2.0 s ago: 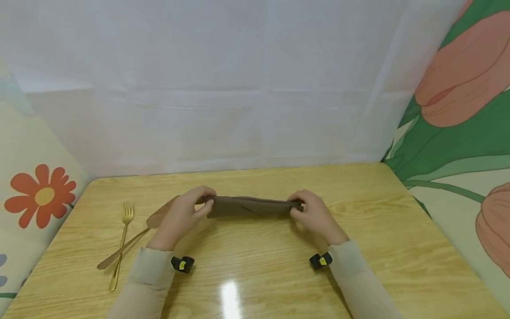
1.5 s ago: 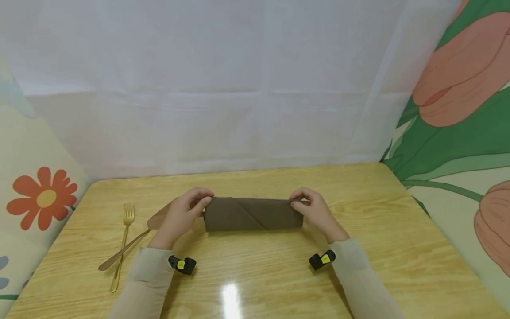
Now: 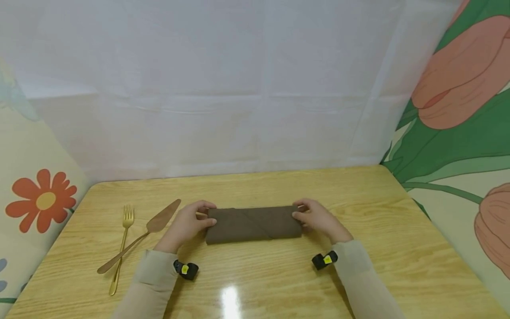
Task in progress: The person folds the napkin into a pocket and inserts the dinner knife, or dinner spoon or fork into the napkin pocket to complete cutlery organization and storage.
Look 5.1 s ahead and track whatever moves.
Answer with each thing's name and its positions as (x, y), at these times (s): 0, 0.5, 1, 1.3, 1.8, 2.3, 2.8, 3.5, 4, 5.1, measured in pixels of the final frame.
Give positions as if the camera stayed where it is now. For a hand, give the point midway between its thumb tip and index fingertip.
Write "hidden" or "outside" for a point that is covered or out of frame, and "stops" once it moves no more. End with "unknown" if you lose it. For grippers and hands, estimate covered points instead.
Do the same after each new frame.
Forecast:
brown folded cloth napkin: (254, 224) (252, 220) (249, 219) (250, 219) (250, 217) stops
left hand: (201, 214) (199, 214) (204, 208) (208, 213) (209, 217) (208, 221) (214, 231) (221, 228) stops
right hand: (276, 207) (276, 200) (268, 214) (262, 229) (261, 224) (256, 215) (250, 211) (246, 214) (247, 213) (242, 226)

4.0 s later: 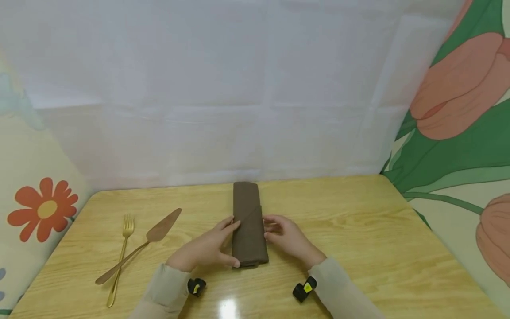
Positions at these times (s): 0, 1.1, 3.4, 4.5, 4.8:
copper wide-bladed knife: (146, 244) (146, 244) (148, 239) (171, 229) (182, 225)
left hand: (225, 238) (223, 236) (130, 244) (157, 229) (167, 221)
right hand: (248, 223) (243, 236) unknown

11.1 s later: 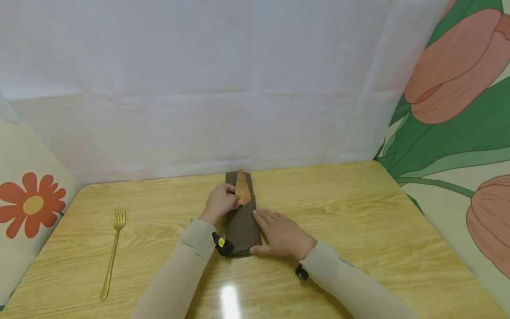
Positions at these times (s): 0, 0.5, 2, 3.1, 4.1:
left hand: (223, 193) (226, 198) (212, 203) (115, 205) unknown

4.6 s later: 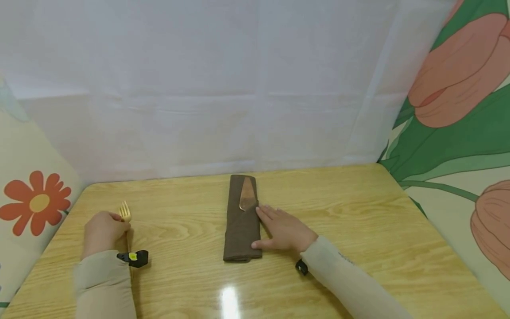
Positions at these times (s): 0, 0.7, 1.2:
gold fork: (127, 239) (148, 226) hidden
left hand: (110, 223) (129, 208) unknown

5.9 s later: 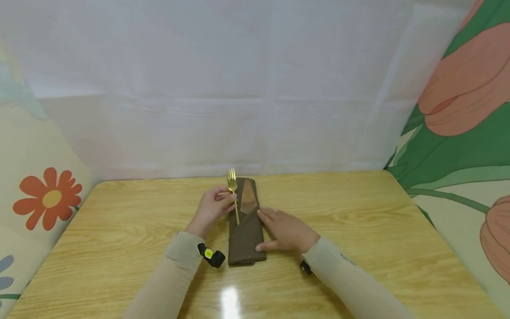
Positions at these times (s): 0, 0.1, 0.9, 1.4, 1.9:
left hand: (219, 192) (220, 193) (225, 203) (221, 205) unknown

